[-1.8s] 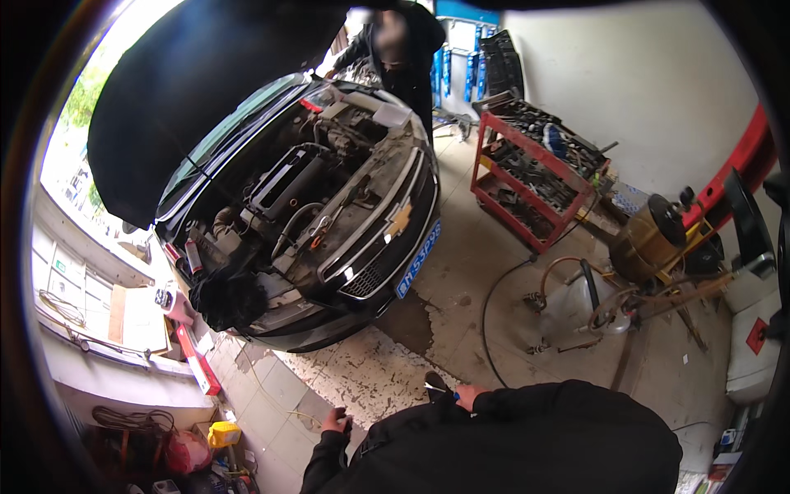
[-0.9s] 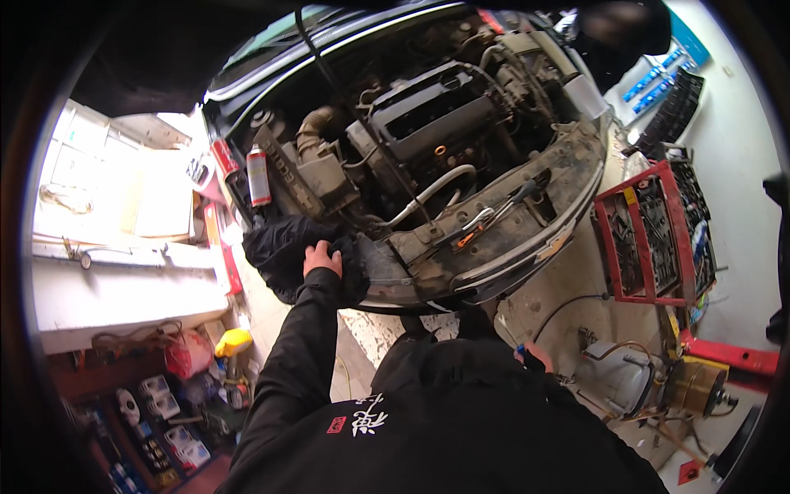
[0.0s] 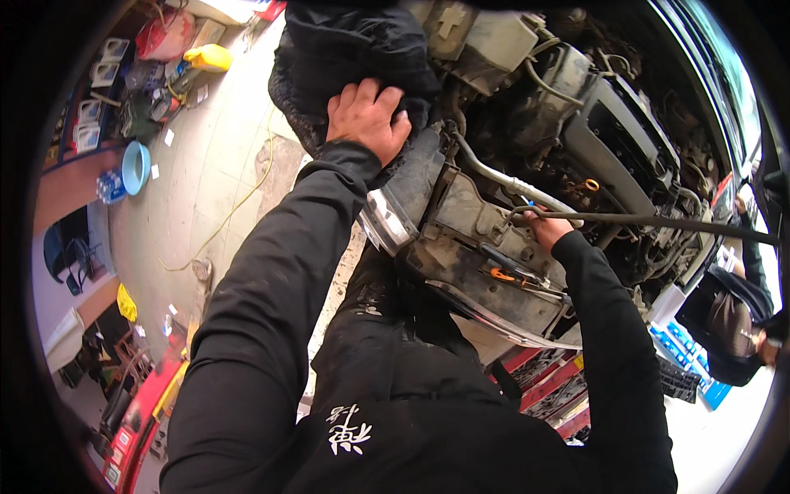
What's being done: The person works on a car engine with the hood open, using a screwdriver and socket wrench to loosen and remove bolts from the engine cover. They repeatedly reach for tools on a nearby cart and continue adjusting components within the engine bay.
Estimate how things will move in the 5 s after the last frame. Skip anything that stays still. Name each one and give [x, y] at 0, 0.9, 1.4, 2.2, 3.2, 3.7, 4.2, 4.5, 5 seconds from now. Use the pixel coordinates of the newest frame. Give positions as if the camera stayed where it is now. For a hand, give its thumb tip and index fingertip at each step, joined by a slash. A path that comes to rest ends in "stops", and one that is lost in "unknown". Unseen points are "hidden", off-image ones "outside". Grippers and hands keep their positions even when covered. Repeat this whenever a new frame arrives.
blue-handled bent pry tool: [531, 206] [519, 179] [515, 174] [518, 174] [514, 169] [510, 166] stops
left hand: [403, 115]/[399, 96] [437, 111]/[446, 85] [477, 146]/[461, 133] [481, 140]/[470, 132] [489, 144]/[469, 144] [490, 143]/[466, 144] [487, 142]/[465, 143] [485, 142]/[467, 144] [477, 138]/[466, 139]
right hand: [523, 218]/[527, 214] [522, 191]/[524, 193] [513, 185]/[514, 186] [515, 183]/[518, 182] [507, 175]/[509, 181] [504, 173]/[507, 179] [501, 166]/[503, 180] [498, 165]/[498, 173] [502, 166]/[502, 179]

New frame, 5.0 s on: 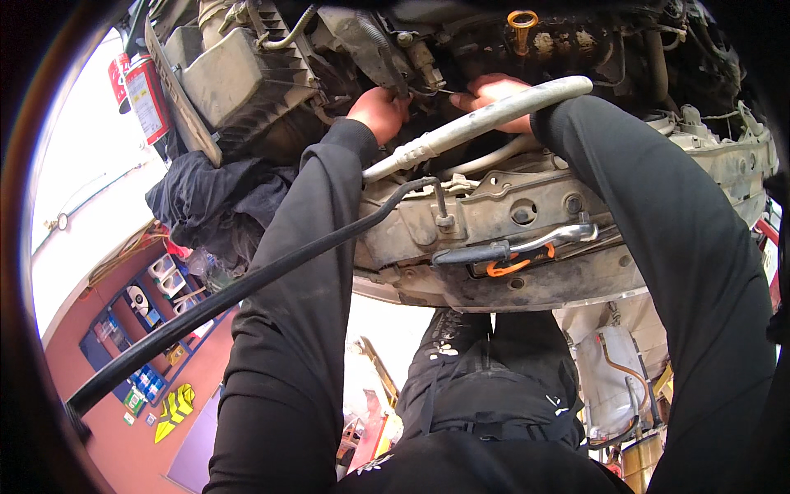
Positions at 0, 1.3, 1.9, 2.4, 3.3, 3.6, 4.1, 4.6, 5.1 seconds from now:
blue-handled bent pry tool: [451, 93] [585, 144] [593, 103] [526, 64] [711, 181] [744, 212] [751, 193] stops
left hand: [406, 100]/[405, 109] [422, 123]/[426, 110] [431, 90]/[446, 96] [437, 89]/[453, 93] [423, 90]/[439, 90] [418, 90]/[436, 91] [431, 92]/[445, 96] [440, 94]/[443, 100] [438, 94]/[443, 99]
right hand: [445, 104]/[472, 110] [595, 151]/[597, 138] [585, 115]/[593, 99] [551, 69]/[538, 60] [705, 194]/[712, 180] [734, 207]/[740, 214] [686, 132]/[684, 118] [466, 86]/[454, 83] [470, 103]/[460, 101]

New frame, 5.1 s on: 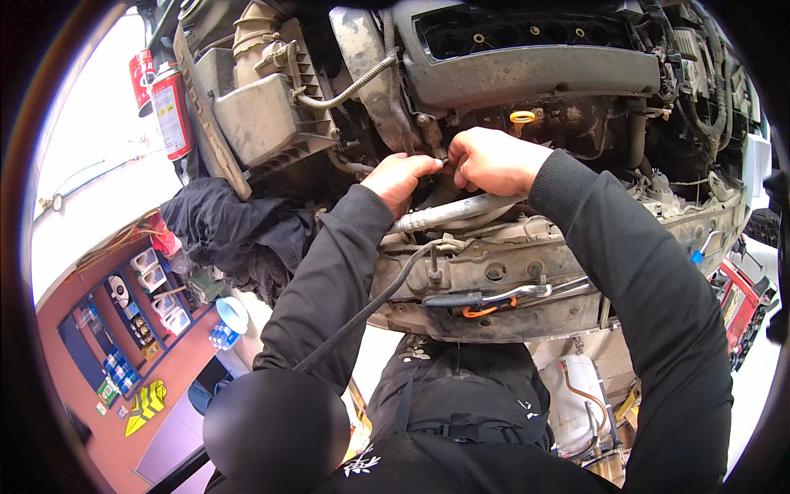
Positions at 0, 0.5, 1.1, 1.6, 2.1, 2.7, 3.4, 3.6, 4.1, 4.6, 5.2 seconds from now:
black sensor cable with plug: [402, 121] [404, 120] [406, 120] [411, 118] [415, 116] [418, 115] [360, 114] [359, 95] [355, 74] [351, 59] [361, 73]
left hand: [439, 159]/[442, 162] [442, 159]/[449, 165] [440, 158]/[448, 166] [442, 150]/[428, 166] [447, 159]/[440, 174] [447, 169]/[442, 177] [363, 137]/[373, 147] [362, 112]/[361, 122] [361, 101]/[356, 108] [356, 82]/[349, 76] [372, 118]/[339, 98]
right hand: [465, 172]/[457, 165] [464, 168]/[456, 158] [462, 183]/[457, 171] [458, 167]/[458, 169] [465, 173]/[458, 171] [459, 172]/[458, 166] [446, 177]/[415, 160] [441, 161]/[424, 143] [352, 0]/[361, 12] outside outside

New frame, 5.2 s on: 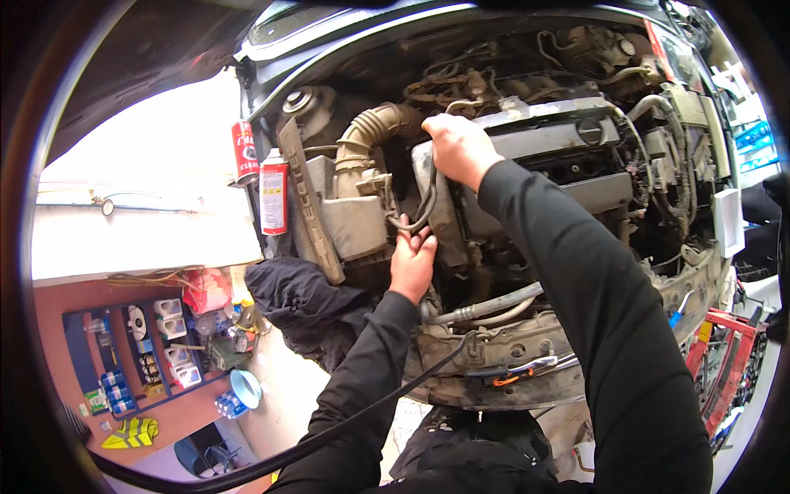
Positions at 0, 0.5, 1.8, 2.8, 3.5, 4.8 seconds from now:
black sensor cable with plug: [428, 204] [438, 163] hidden hidden hidden hidden
long gray wiring harness channel: [537, 110] [537, 110] [534, 108] [528, 105] [523, 111] [522, 117]
left hand: [430, 238]/[402, 218] [401, 306]/[399, 288] [475, 125]/[461, 111] [477, 114]/[454, 104] [455, 128]/[454, 104] [423, 141]/[419, 137]
right hand: [434, 140]/[426, 130] [593, 363]/[598, 349] [631, 277]/[633, 273] [632, 282]/[634, 278] stops

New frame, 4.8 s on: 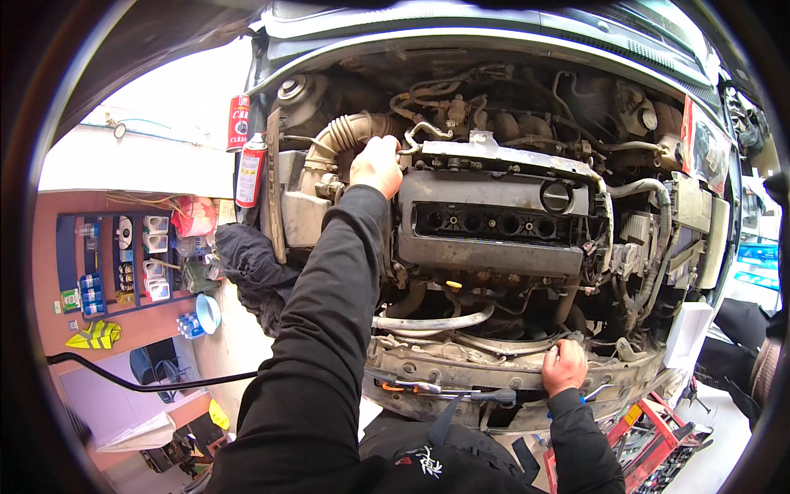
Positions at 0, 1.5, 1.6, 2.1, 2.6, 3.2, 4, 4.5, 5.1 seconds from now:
long gray wiring harness channel: [506, 154] [498, 141] [507, 137] [448, 123] [475, 131] [509, 142] [472, 106] [465, 100] [455, 93]
left hand: [395, 154]/[395, 148] [423, 153]/[416, 150] [418, 144]/[408, 139] [425, 136]/[412, 132] [424, 152]/[418, 152] [454, 165]/[444, 159] [430, 123]/[426, 131] [431, 113]/[424, 109] [398, 123]/[423, 105]
right hand: [554, 349]/[557, 346] [546, 343]/[551, 346] [545, 342]/[550, 345] [479, 407]/[480, 396] [467, 403]/[466, 395] [432, 416]/[428, 408] [592, 482]/[598, 481] outside outside

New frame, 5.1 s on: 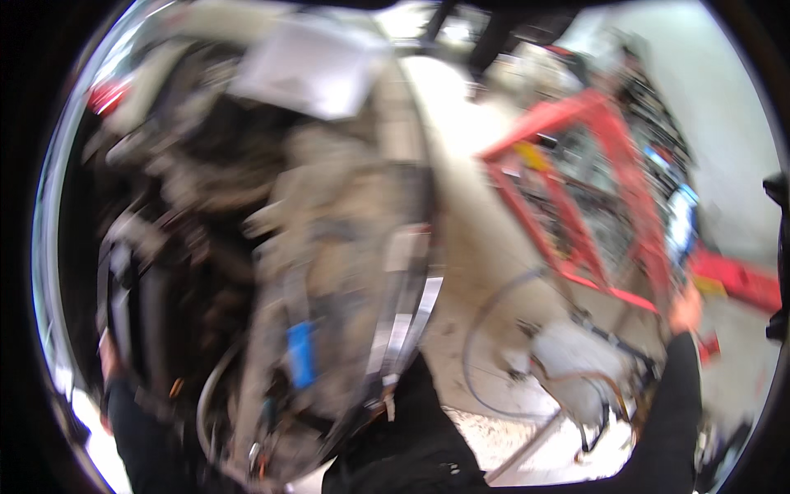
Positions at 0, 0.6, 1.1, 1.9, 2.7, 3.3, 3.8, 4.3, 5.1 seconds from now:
green-handled screwdriver: [679, 274] [164, 320] [106, 347] [118, 379] [122, 386] stops
long gray wiring harness channel: [105, 290] [121, 270] [123, 273] [114, 289] [120, 288] [118, 292] [126, 284] [123, 286] [113, 297]
left hand: [117, 342]/[108, 321] [122, 321]/[131, 326] [130, 324]/[135, 319] [125, 340]/[129, 329] [135, 339]/[129, 325] [132, 338]/[124, 323] [135, 344]/[131, 339] [135, 338]/[129, 332] [131, 346]/[122, 345]
right hand: [676, 291]/[682, 278] [189, 346]/[166, 322] [103, 356]/[105, 336] [111, 392]/[114, 367] [123, 411]/[121, 385] [129, 411]/[123, 388] [134, 408]/[131, 388] [125, 406]/[119, 383] [128, 408]/[123, 385]

